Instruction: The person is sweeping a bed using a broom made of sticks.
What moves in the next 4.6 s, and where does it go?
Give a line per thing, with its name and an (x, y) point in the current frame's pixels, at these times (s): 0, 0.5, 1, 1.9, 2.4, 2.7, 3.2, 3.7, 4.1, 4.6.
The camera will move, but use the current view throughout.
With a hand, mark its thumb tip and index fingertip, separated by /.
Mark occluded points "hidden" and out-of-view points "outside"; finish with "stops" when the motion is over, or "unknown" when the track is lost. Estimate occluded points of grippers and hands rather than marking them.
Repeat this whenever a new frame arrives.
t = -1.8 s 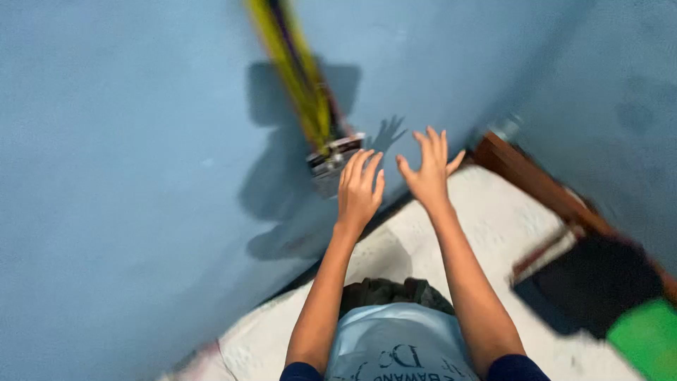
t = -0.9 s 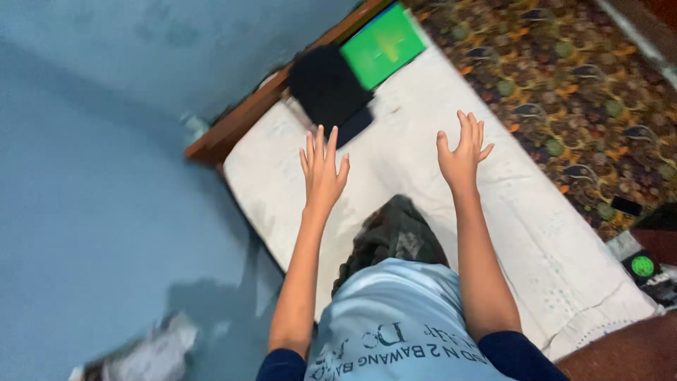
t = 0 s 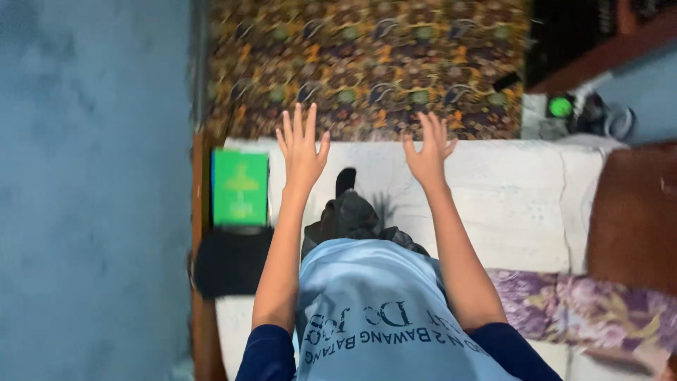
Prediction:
stick broom with black handle: hidden hidden hidden (298, 84) (298, 84) (298, 84) (298, 84) (193, 126) (219, 141) (142, 114)
left hand: (327, 136)/(313, 107) (368, 85)/(370, 51) (378, 90)/(376, 58) (395, 52)/(393, 22) (374, 43)/(355, 19) (333, 43)/(306, 26) (258, 85)/(231, 83) (243, 115)/(220, 121) (242, 123)/(223, 126) (252, 110)/(235, 124)
right hand: (406, 137)/(420, 114) (412, 109)/(431, 89) (417, 106)/(437, 84) (422, 77)/(438, 57) (378, 20)/outside (333, 22)/(326, 0) (263, 57)/(251, 47) (249, 114)/(240, 108) (274, 123)/(271, 117) (226, 100)/(230, 98)

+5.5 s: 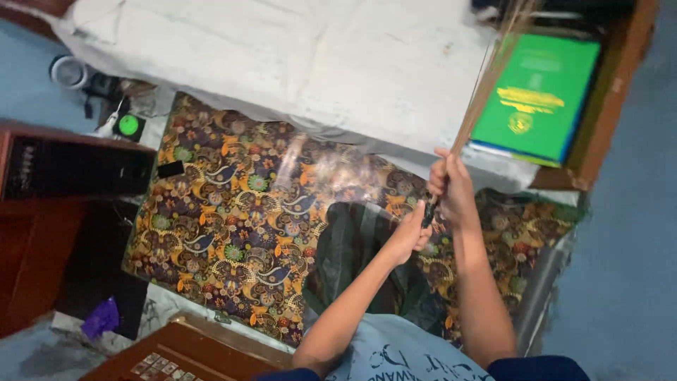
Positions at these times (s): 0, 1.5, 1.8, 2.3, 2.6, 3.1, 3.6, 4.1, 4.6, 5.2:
stick broom with black handle: (481, 95) (348, 207) (355, 190) hidden hidden hidden hidden (382, 167) stops
white bed sheet with blue flowers: (307, 58) (307, 58) (307, 58) (307, 58) (266, 88) (275, 91) (267, 81) (263, 80) (260, 82) (238, 71)
left hand: (423, 202)/(431, 226) (278, 171)/(279, 167) (236, 131)/(236, 127) (224, 118)/(224, 108) (226, 119)/(228, 114) (221, 118)/(224, 114) (224, 118)/(226, 112) (225, 121)/(228, 115) (200, 134)/(201, 133) (159, 112)/(168, 117)
right hand: (452, 156)/(437, 152) (392, 255)/(393, 251) (393, 223)/(395, 221) (404, 171)/(410, 177) (332, 108)/(331, 94) (339, 99)/(336, 99) (344, 99)/(339, 98) (352, 101)/(346, 100) (298, 118)/(297, 114) (233, 109)/(230, 117)

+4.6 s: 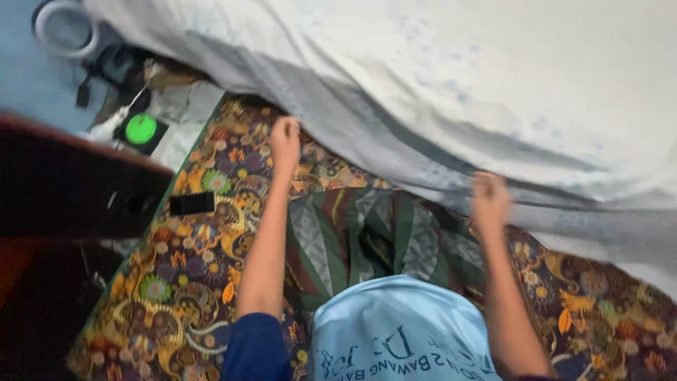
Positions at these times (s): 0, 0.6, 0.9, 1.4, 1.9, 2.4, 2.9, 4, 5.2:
stick broom with black handle: (526, 286) (526, 286) (526, 286) (526, 286) (526, 286) (506, 271) (499, 275) outside (542, 19)
white bed sheet with blue flowers: (444, 90) (401, 46) (379, 27) (357, 34) (392, 57) (411, 60) (411, 60) (411, 60) (435, 34)
left hand: (296, 122)/(296, 121) (244, 52)/(252, 67) (223, 60)/(222, 60) (201, 59)/(201, 65) (247, 69)/(248, 74) (241, 79)/(232, 77) (419, 91)/(432, 70) (564, 266)/(584, 258) (451, 90)/(464, 88)
right hand: (478, 182)/(478, 174) (371, 110)/(354, 118) (357, 82)/(347, 100) (339, 82)/(326, 104) (400, 169)/(402, 165) (509, 319)/(520, 320) (495, 320)/(529, 323) (676, 221)/(655, 214) (557, 95)/(552, 70)

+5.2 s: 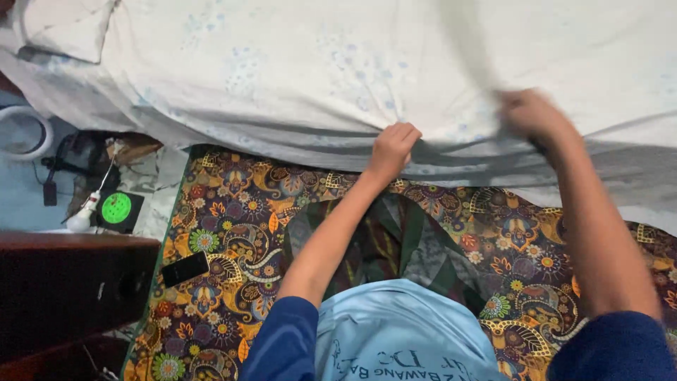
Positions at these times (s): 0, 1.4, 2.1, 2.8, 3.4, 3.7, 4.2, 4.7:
stick broom with black handle: (471, 48) (403, 18) (379, 12) (275, 81) outside (328, 33) outside (557, 60)
white bed sheet with blue flowers: (370, 74) (372, 96) (380, 99) (372, 91) (380, 87) (386, 100) (392, 109) (386, 131)
left hand: (404, 136)/(416, 133) (275, 145)/(276, 146) (294, 149)/(296, 148) (292, 149)/(291, 147) (284, 147)/(284, 146) (294, 152)/(299, 151) (263, 179)/(268, 181) (346, 206)/(346, 206)
right hand: (508, 121)/(495, 95) (424, 67)/(410, 56) (404, 36)/(395, 16) (345, 78)/(327, 83) (359, 22)/(355, 19) (380, 56)/(363, 52) (511, 32)/(497, 14) (545, 115)/(543, 115)

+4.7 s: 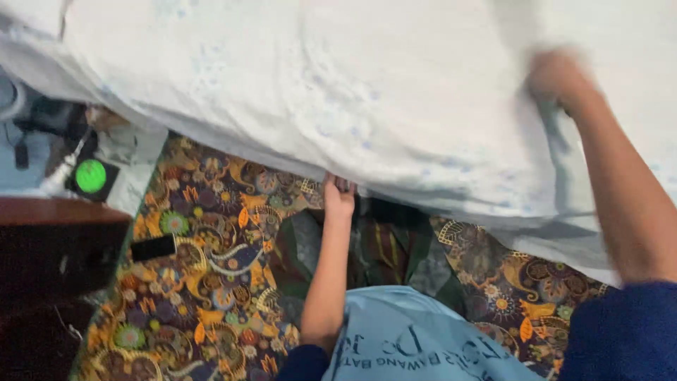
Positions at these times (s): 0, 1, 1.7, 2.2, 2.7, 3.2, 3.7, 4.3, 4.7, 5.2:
stick broom with black handle: (520, 23) (386, 229) (580, 58) outside outside outside (537, 175) (487, 77) (494, 41) (380, 53)
white bed sheet with blue flowers: (381, 101) (409, 91) (441, 83) (629, 151) (629, 151) (501, 126) (406, 111) (437, 108) (413, 111) (450, 98)
left hand: (330, 175)/(331, 175) (351, 182)/(355, 185) (384, 179)/(381, 177) (588, 227)/(620, 217) (556, 243)/(587, 233) (505, 263)/(518, 252) (395, 235)/(403, 226) (398, 242)/(408, 237) (328, 227)/(330, 223) (336, 197)/(340, 202)
right hand: (533, 89)/(534, 89) (501, 182)/(458, 184) (607, 148)/(608, 120) outside outside (599, 349)/(631, 343) (498, 239)/(500, 243) (514, 161)/(509, 154) (513, 123)/(515, 129) (408, 119)/(405, 125)

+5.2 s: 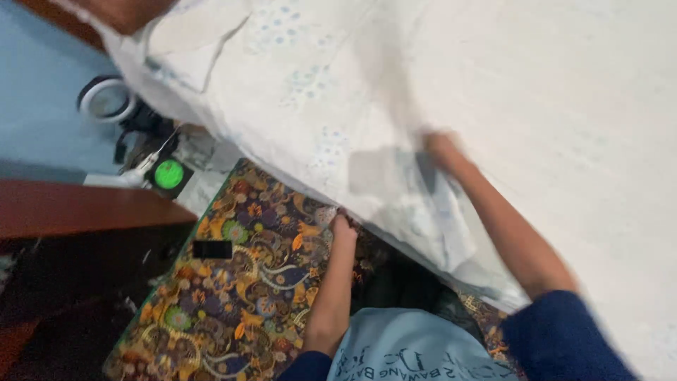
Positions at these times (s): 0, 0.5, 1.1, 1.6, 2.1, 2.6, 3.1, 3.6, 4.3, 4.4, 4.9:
stick broom with black handle: (397, 85) (355, 95) (345, 78) (323, 132) (352, 15) outside (407, 0) (418, 28) (342, 174) (407, 67) (525, 91)
white bed sheet with blue flowers: (455, 127) (465, 129) (417, 136) stops
left hand: (339, 203)/(342, 208) (323, 182)/(324, 178) (341, 161)/(310, 162) (342, 163)/(313, 160) (373, 172)/(348, 152) (376, 170)/(350, 148) (378, 172)/(352, 149) (376, 173)/(351, 151) (383, 198)/(369, 177) (391, 215)/(377, 190) (427, 252)/(421, 230)
right hand: (415, 148)/(412, 152) (430, 99)/(410, 97) (404, 112)/(395, 109) (410, 118)/(387, 116) (395, 52)/(388, 42) (412, 55)/(404, 49) (440, 60)/(426, 53) (415, 122)/(403, 117) (409, 167)/(386, 164) (450, 130)/(436, 117) (551, 161)/(546, 150)

